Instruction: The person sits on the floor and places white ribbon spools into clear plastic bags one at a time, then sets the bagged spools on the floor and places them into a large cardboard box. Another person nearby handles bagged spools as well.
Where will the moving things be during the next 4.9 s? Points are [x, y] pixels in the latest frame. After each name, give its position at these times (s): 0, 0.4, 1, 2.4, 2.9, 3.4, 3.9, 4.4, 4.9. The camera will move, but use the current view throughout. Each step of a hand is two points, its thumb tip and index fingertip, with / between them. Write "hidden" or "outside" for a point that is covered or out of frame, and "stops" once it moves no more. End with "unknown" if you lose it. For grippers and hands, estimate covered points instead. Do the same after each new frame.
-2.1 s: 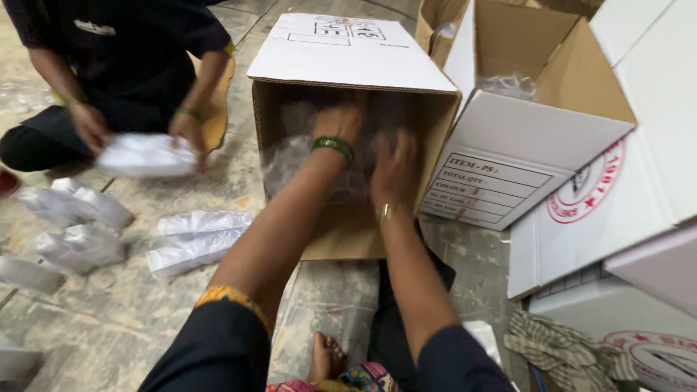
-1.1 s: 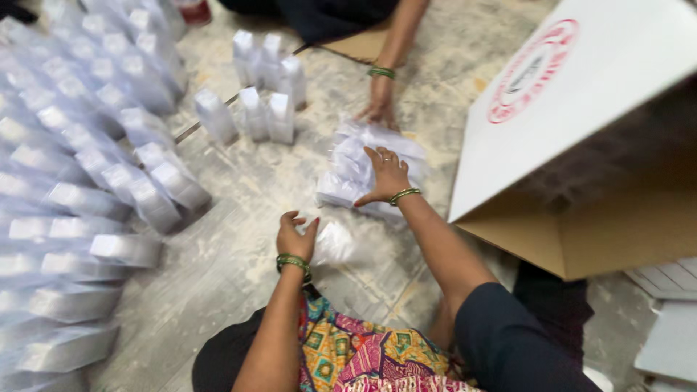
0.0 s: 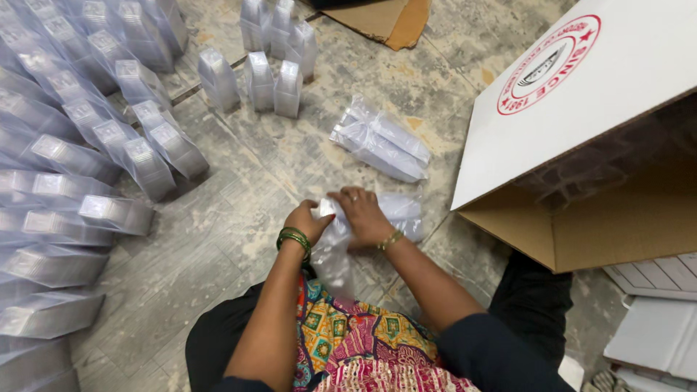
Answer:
clear plastic bag: [332, 261] [338, 270] [347, 290] [511, 146] [409, 268] [328, 270] [334, 270] [304, 267] [305, 257]
bundle of bagged white spools: [376, 218] [375, 235] [381, 247] [664, 123] hidden hidden hidden hidden hidden
bundle of bagged white spools: [381, 142] [381, 142] [381, 142] [381, 142] [381, 142] [381, 140] [381, 160] [382, 250] [382, 250]
left hand: [334, 216]/[314, 202] [348, 228]/[339, 223] [354, 226]/[345, 229] [595, 133]/[590, 129] [451, 246]/[456, 232] [331, 214]/[324, 211] [334, 208]/[320, 201] [308, 207]/[290, 208] [310, 212]/[296, 220]
right hand: [342, 243]/[330, 192] [396, 214]/[419, 198] [404, 220]/[418, 222] [659, 134]/[637, 112] [457, 214]/[450, 216] [368, 141]/[390, 121] [341, 177]/[346, 127] [444, 214]/[447, 206] [588, 75]/[600, 59]

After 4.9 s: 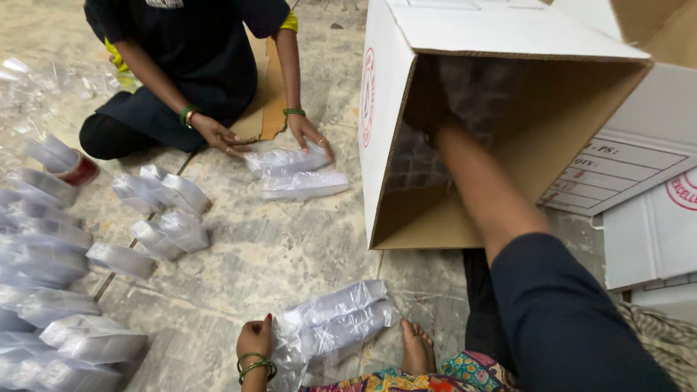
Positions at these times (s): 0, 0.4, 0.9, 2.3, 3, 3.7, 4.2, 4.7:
clear plastic bag: [288, 359] [289, 365] [293, 385] [379, 355] [356, 203] [324, 309] [309, 360] [312, 374]
bundle of bagged white spools: [335, 318] [335, 318] [335, 318] [455, 265] [413, 116] [405, 108] hidden hidden
left hand: [270, 315]/[264, 328] [272, 314]/[266, 326] [293, 325]/[279, 327] [463, 331]/[473, 297] [421, 162]/[424, 138] [348, 282]/[356, 257] [279, 325]/[277, 322] [293, 324]/[290, 323]
right hand: [398, 87]/[398, 72] [434, 107]/[433, 79] [405, 292]/[408, 277] [458, 223]/[435, 217] [438, 102]/[407, 98] [380, 141]/[385, 107] [402, 180]/[403, 171] [293, 175]/[309, 143]

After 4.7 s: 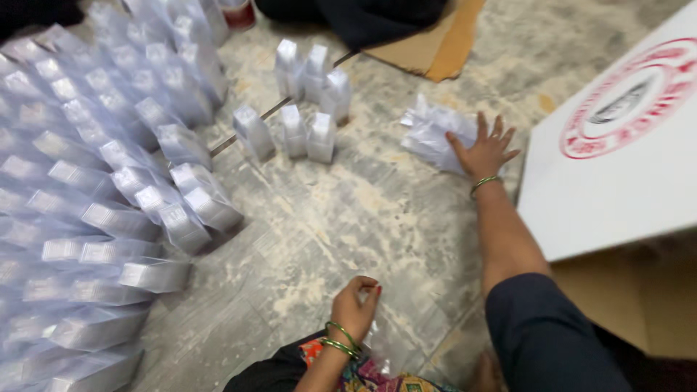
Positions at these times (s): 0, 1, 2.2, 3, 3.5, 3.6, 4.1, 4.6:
clear plastic bag: [376, 346] [358, 318] [346, 305] outside [618, 358] [650, 308] [518, 321] [450, 328]
bundle of bagged white spools: [443, 136] [379, 288] [387, 309] [559, 358] [679, 314] outside outside outside
left hand: [377, 288]/[372, 283] [337, 262]/[313, 261] [348, 306]/[352, 307] outside outside [671, 349]/outside outside [468, 326]/[463, 313]
right hand: [445, 136]/[481, 110] [367, 300]/[385, 258] [408, 265]/[431, 250] [561, 291]/[543, 280] [670, 251]/[641, 230] outside/[666, 204] outside [651, 139]/outside

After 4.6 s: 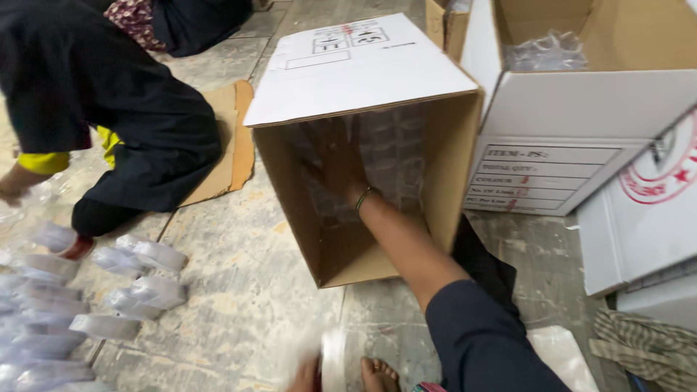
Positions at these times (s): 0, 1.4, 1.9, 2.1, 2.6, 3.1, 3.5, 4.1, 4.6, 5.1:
clear plastic bag: [332, 357] outside outside outside outside outside outside outside outside outside
left hand: [345, 345]/[338, 337] [355, 347]/[374, 360] outside outside outside outside outside outside outside outside
right hand: [302, 162]/[305, 123] [326, 172]/[313, 140] [348, 237]/[359, 219] [339, 234]/[351, 216] [343, 185]/[350, 179] [321, 181]/[345, 158] [312, 180]/[343, 154] [347, 383]/[342, 350] [345, 390]/[348, 371] outside/[332, 371]

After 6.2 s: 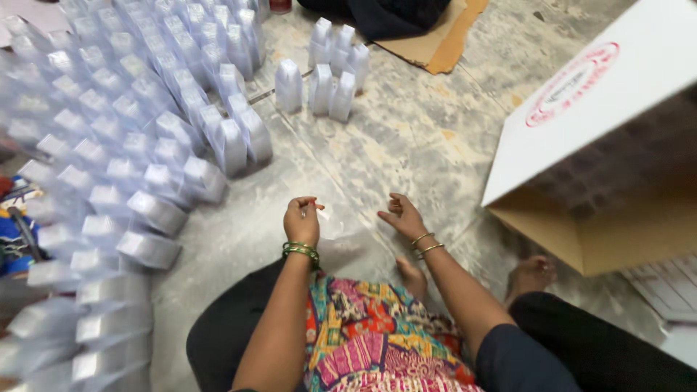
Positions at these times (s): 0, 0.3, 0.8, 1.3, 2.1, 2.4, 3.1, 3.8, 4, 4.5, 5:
clear plastic bag: [338, 234] [320, 194] [321, 217] [321, 276] [323, 280] [324, 277] [332, 278] [340, 293] [344, 292] [359, 276] [373, 311]
translucent white spool stack: [343, 96] [343, 96] [345, 116] [319, 199] stops
pair of translucent white spool stacks: [305, 87] [305, 87] [305, 87] [305, 87] [305, 87] [298, 93] [338, 144] [379, 222] [394, 227] [399, 226] [389, 224]
left hand: [313, 194]/[314, 190] [298, 177]/[300, 177] [309, 185]/[308, 189] [342, 240]/[337, 241] [344, 250]/[333, 256] [347, 250]/[334, 257] [352, 248]/[339, 253] [364, 260]/[366, 257] [365, 240]/[366, 237] [356, 218]/[367, 217] [381, 249]/[395, 250]
right hand: [373, 209]/[387, 185] [344, 153]/[372, 124] [332, 127]/[345, 111] [345, 169]/[350, 138] [293, 97]/[296, 55] [276, 84]/[284, 65] [329, 141]/[335, 120] [374, 225]/[386, 191] [396, 220]/[407, 192] [380, 253]/[378, 244] [388, 233]/[398, 202]

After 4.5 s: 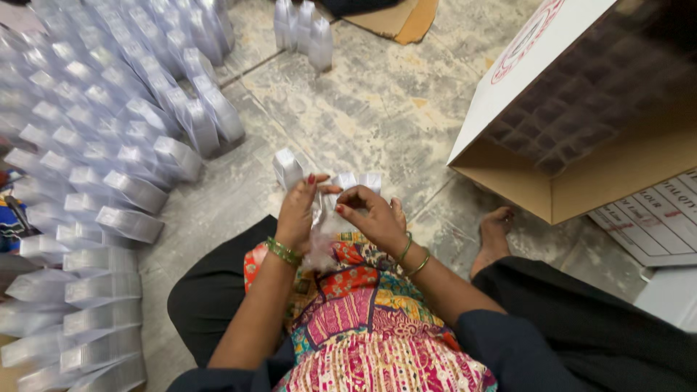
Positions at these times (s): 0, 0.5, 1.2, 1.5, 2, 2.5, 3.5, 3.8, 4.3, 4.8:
clear plastic bag: [321, 234] [334, 264] [342, 259] [345, 249] [341, 252] [342, 253] [333, 256] [338, 260] [342, 264] [368, 238]
left hand: [311, 178]/[326, 178] [337, 206]/[353, 208] [344, 171]/[343, 168] [333, 182]/[334, 179] [330, 201]/[331, 198] [334, 206]/[335, 204] [313, 202]/[324, 215] [317, 212]/[326, 223] [330, 223]/[340, 225] [364, 207]/[363, 208]
right hand: [339, 211]/[340, 204] [358, 198]/[364, 167] [353, 199]/[346, 189] [349, 209]/[348, 209] [350, 213]/[350, 218] [356, 199]/[359, 207] [359, 205]/[353, 210] [366, 203]/[363, 205] [372, 229]/[371, 232] [376, 181]/[370, 178]

